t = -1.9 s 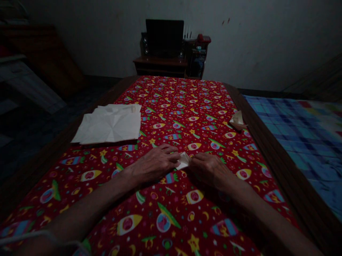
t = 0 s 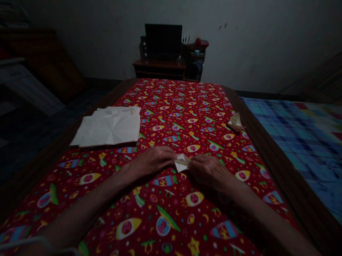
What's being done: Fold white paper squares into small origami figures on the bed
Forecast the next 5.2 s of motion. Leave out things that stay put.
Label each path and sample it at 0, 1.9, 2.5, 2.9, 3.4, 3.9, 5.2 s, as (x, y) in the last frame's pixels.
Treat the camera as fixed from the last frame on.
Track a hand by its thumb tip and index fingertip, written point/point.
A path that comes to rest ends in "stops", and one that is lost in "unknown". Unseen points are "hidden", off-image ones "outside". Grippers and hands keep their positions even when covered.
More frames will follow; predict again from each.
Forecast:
small folded white paper figure: (181, 163) (238, 116) (235, 119) (235, 113) (209, 138) (202, 144) (231, 122)
left hand: (174, 162)/(179, 161) (173, 157)/(183, 155) (173, 157)/(183, 156) (173, 157)/(183, 156) (192, 143)/(197, 143) (196, 148)/(199, 146) (187, 147)/(193, 143)
right hand: (192, 171)/(190, 171) (246, 113)/(247, 116) (243, 115)/(244, 115) (241, 110)/(242, 115) (210, 138)/(211, 142) (203, 146)/(200, 151) (233, 123)/(228, 129)

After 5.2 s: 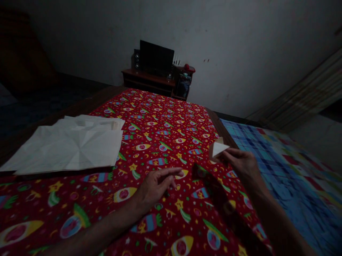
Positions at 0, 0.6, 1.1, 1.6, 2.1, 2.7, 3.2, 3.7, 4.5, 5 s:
small folded white paper figure: (219, 149) (221, 138) (220, 141) (220, 141) (225, 141) (222, 141) (218, 147) (215, 151) (214, 150) (218, 144)
bunch of beige folded origami pieces: (215, 156) (215, 156) (215, 156) (215, 156) (215, 156) (215, 156) (215, 148) (217, 152) (213, 152) (219, 150)
left hand: (175, 177)/(182, 170) (168, 180)/(179, 180) (168, 180)/(179, 180) (169, 181)/(181, 182) (170, 181)/(180, 183) (171, 182)/(182, 186) (194, 142)/(199, 140) (213, 142)/(207, 150) (197, 143)/(201, 143) (158, 169)/(167, 169)
right hand: (221, 151)/(215, 155) (225, 136)/(227, 139) (224, 141)/(227, 141) (225, 141)/(227, 143) (229, 145)/(229, 148) (225, 147)/(224, 147) (224, 152)/(222, 154) (221, 154)/(220, 156) (218, 154)/(217, 155) (220, 146)/(223, 145)

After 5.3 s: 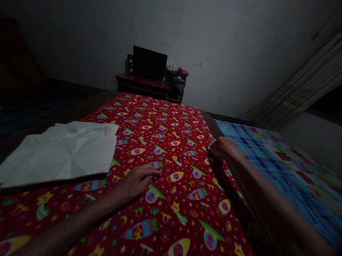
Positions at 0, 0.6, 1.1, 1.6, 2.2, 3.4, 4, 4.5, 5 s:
white rectangular paper sheet: hidden hidden hidden hidden (84, 156) (85, 157) (85, 156) (87, 156) (101, 164)
left hand: (153, 174)/(162, 175) (129, 170)/(141, 167) (99, 175)/(105, 157) (95, 171)/(98, 163) (97, 176)/(101, 168) (98, 175)/(97, 170) (98, 168)/(97, 167) (91, 167)/(95, 165) (100, 179)/(106, 173)
right hand: (213, 145)/(217, 145) (192, 188)/(197, 198) (188, 191)/(191, 197) stops

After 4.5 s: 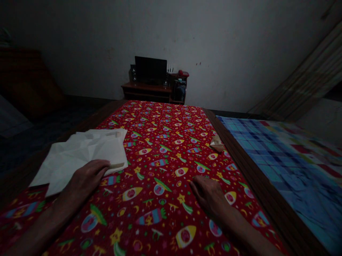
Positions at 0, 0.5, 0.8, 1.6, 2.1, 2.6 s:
white rectangular paper sheet: (103, 157) (115, 161) (150, 177) (177, 187) (175, 195) (171, 186)
left hand: (107, 166)/(109, 165) (115, 174)/(119, 169) (162, 192)/(163, 192) (155, 205)/(162, 193) (158, 212)/(168, 207) (150, 202)/(154, 205)
right hand: (193, 184)/(196, 190) (193, 184)/(196, 190) (187, 199)/(183, 184) (203, 211)/(195, 207) (197, 223)/(186, 212) (192, 199)/(190, 205)

